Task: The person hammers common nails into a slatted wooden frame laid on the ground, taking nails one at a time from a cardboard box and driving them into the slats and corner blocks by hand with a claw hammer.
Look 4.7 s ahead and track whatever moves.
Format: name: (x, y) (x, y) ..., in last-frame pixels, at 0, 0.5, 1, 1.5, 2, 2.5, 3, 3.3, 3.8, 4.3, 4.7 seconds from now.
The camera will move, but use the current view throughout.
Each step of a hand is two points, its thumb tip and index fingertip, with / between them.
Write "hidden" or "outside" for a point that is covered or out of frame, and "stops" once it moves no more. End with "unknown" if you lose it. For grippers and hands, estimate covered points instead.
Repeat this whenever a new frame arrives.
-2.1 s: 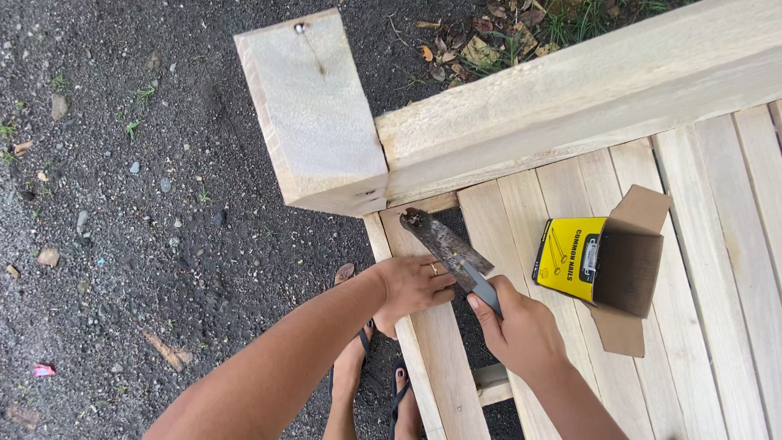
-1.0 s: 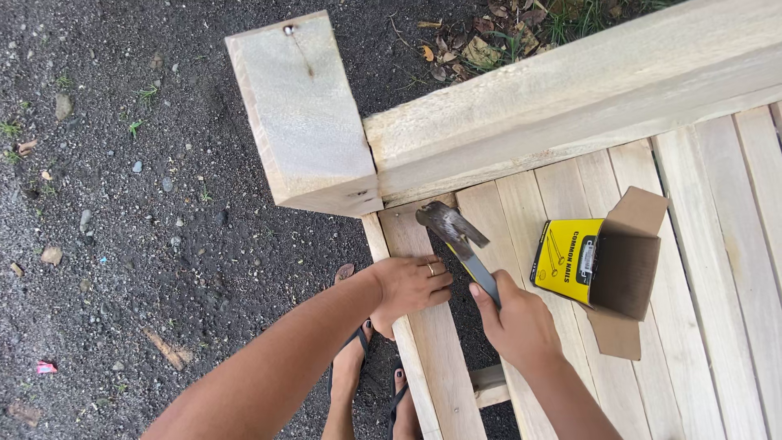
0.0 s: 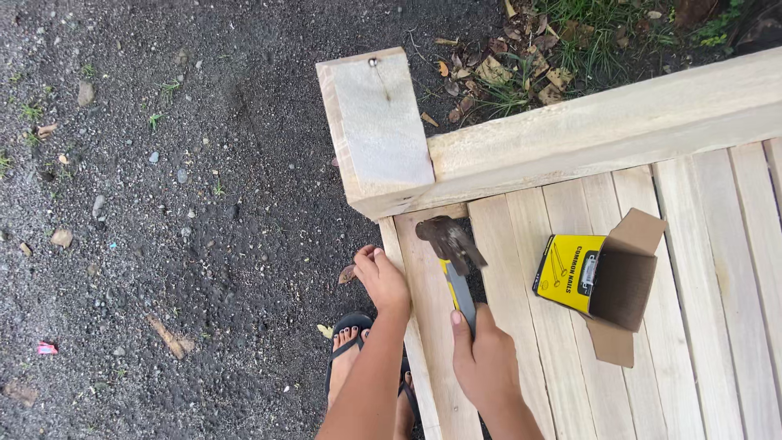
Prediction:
claw hammer with yellow, grey and black handle: (461, 293) (463, 294) (447, 317) (443, 303) (501, 354) (585, 436) outside outside outside outside outside
left hand: (374, 243)/(370, 239) (375, 241)/(371, 238) (381, 243)/(369, 241) (356, 259)/(351, 250) (405, 280)/(414, 270) (547, 272)/(543, 269) (547, 235)/(533, 235) (570, 226)/(554, 216) outside outside outside
right hand: (457, 316)/(464, 322) (450, 312)/(461, 319) (435, 327)/(445, 331) (431, 311)/(437, 321) (482, 352)/(476, 366) (552, 413)/(561, 420) (506, 429)/(510, 434) outside outside outside outside

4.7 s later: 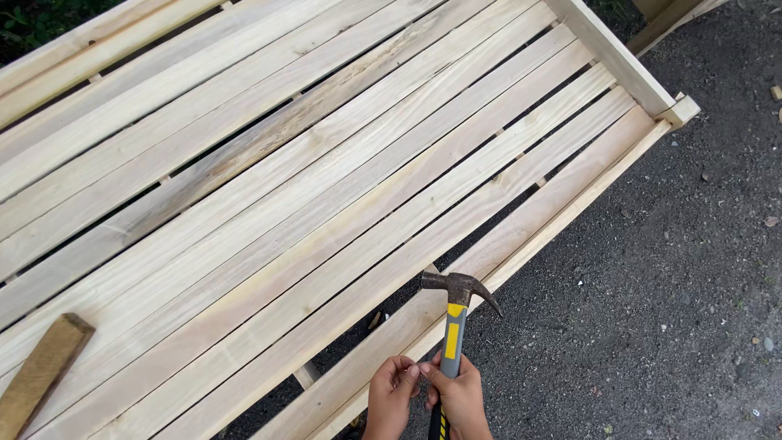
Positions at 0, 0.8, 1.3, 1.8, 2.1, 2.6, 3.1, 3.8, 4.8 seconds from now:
claw hammer with yellow, grey and black handle: (451, 358) (509, 301) (511, 297) (510, 296) (511, 296) (511, 295) (523, 315) (502, 278) (462, 206)
small steel nail: (415, 365) (435, 293) (440, 296) (442, 295) (444, 295) stops
left hand: (421, 354)/(421, 353) (431, 286)/(428, 286) (435, 290)/(434, 289) (436, 291)/(435, 289) (438, 289)/(438, 290) (439, 286)/(439, 288) (443, 290)/(428, 280) (448, 289)/(425, 279) (456, 325)/(417, 285)
right hand: (421, 359)/(434, 357) (495, 310)/(501, 314) (491, 302)/(496, 304) (489, 302)/(494, 302) (490, 301)/(495, 301) (495, 300)/(501, 303) (518, 321)/(525, 322) (492, 282)/(500, 282) (474, 313)/(437, 266)

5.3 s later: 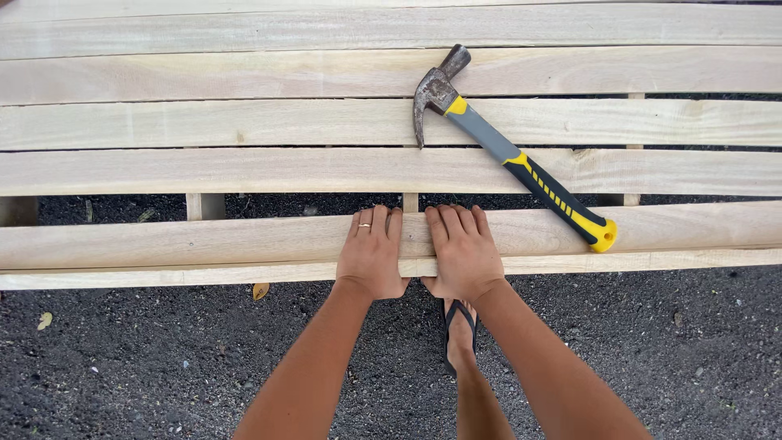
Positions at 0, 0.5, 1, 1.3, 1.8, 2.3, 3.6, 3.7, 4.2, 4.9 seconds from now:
claw hammer with yellow, grey and black handle: (508, 153) (508, 153) (503, 163) (496, 292) (495, 331) (464, 299) (509, 297) (509, 320) (468, 289) (427, 160)
left hand: (404, 275)/(393, 206) (404, 278)/(393, 209) (404, 281)/(394, 212) (407, 282)/(397, 212) (406, 280)/(397, 210) (405, 287)/(396, 215) (412, 265)/(378, 197) (367, 232)/(344, 190) (360, 237)/(361, 217) (359, 224)/(348, 195)
right hand: (424, 276)/(428, 203) (419, 273)/(422, 196) (480, 158)/(504, 153) (489, 304)/(486, 294) (482, 314)/(470, 294) (459, 307)/(465, 310) (503, 309)/(495, 327) (500, 310)/(495, 307) (474, 300)/(476, 307) (402, 153)/(421, 145)

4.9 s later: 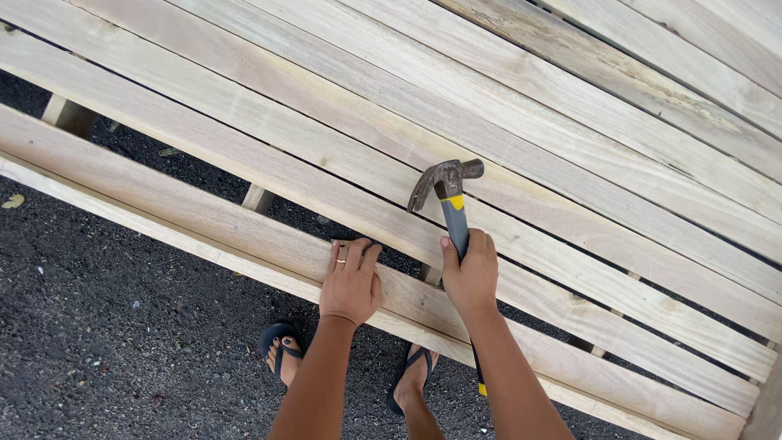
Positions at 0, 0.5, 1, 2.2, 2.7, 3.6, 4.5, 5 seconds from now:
claw hammer with yellow, grey and black handle: (463, 251) (449, 231) (449, 231) (449, 231) (449, 231) (449, 231) (442, 257) (489, 322)
yellow cardboard box of nails: hidden outside outside outside (248, 106) (587, 239) (594, 238) (594, 238)
left hand: (378, 268)/(380, 239) (315, 254)/(313, 219) (107, 169)/(116, 158) outside (223, 158)/(226, 151) (527, 235)/(538, 240) (510, 223)/(511, 226) (520, 224)/(527, 225)
right hand: (444, 232)/(460, 231) (339, 226)/(357, 190) (133, 157)/(142, 115) outside (286, 143)/(302, 139) (510, 303)/(512, 294) (430, 306)/(447, 300) (494, 381)/(508, 376)

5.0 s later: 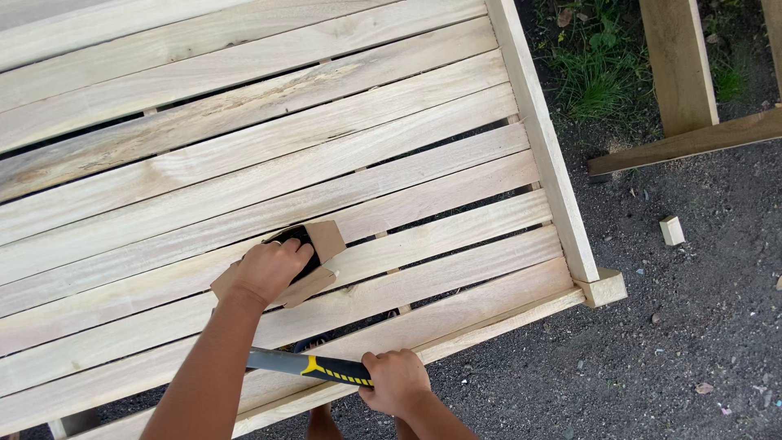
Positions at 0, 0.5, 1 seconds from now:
claw hammer with yellow, grey and black handle: (303, 364) (437, 334) (486, 273)
small steel nail: hidden (254, 297) (390, 335)
left hand: (290, 260)/(298, 254) (252, 295)/(245, 290) (394, 327)/(383, 321)
right hand: (364, 388)/(375, 374) (475, 365)/(488, 353) (523, 305)/(537, 290)

